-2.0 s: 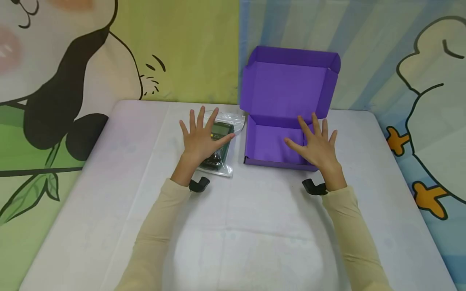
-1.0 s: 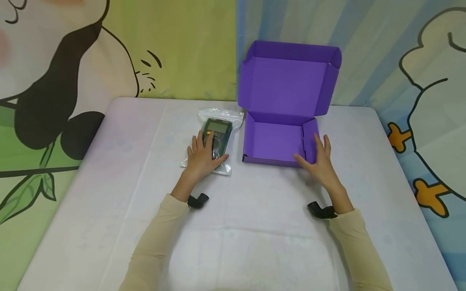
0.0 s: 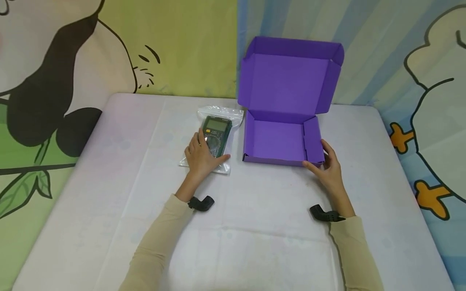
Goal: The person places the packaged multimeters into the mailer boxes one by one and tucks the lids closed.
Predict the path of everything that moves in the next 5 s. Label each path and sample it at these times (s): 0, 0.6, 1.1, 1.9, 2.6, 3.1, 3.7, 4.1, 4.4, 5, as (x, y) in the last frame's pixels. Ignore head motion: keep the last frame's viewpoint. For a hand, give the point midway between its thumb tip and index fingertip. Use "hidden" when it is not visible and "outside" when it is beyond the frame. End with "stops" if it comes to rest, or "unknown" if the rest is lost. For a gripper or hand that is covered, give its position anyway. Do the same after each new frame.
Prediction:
green multimeter in clear plastic bag: (213, 139) (210, 135) (203, 127) (213, 125) (238, 127) (249, 130) (258, 135) (262, 135) (263, 136) (264, 139)
left hand: (213, 142) (206, 139) (197, 131) (205, 130) (235, 132) (247, 135) (256, 141) (259, 142) stops

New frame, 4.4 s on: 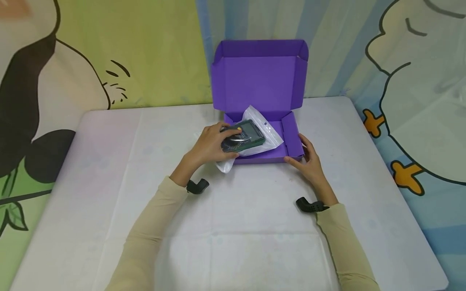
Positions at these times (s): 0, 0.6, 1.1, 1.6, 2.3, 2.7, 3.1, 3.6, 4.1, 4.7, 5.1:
green multimeter in clear plastic bag: (240, 137) (241, 140) (245, 138) (257, 138) stops
left hand: (237, 143) (240, 145) (244, 143) (253, 142) (256, 141) (255, 141) (255, 142) (252, 132) (231, 116) (223, 104) (226, 106)
right hand: (292, 146) (291, 147) (292, 146) (291, 147) (292, 146) (291, 147) (291, 146) (291, 147) (298, 136) (302, 107) (297, 103)

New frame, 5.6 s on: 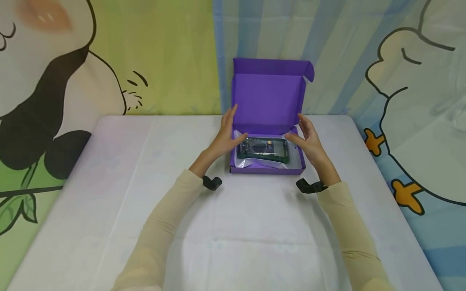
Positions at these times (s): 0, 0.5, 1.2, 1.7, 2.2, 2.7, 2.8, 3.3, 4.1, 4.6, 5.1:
purple cardboard mailer box: (268, 126) (268, 126) (268, 128) (269, 129) (269, 132) (269, 135) (269, 135) (269, 136) (269, 137) (269, 140) (268, 141)
right hand: (293, 123) (293, 124) (298, 131) (300, 132) (299, 134) (301, 140) (301, 141) (301, 144) (315, 130) stops

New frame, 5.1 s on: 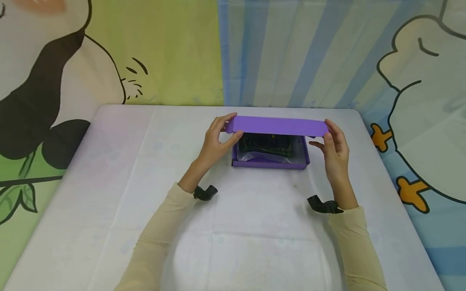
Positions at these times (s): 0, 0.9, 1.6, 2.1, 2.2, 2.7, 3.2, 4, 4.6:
purple cardboard mailer box: (272, 136) (272, 139) (271, 141) (270, 143) stops
left hand: (237, 123) (237, 138) (237, 150) (236, 157) (236, 158) (236, 163) (234, 162) (236, 168) (235, 170)
right hand: (325, 126) (323, 139) (319, 153) (315, 158) (315, 159) (313, 159) (312, 161) (309, 166) (304, 171)

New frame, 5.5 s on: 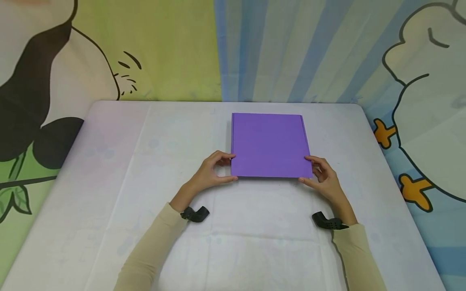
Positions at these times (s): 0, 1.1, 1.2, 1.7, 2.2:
left hand: (232, 169) (233, 162) stops

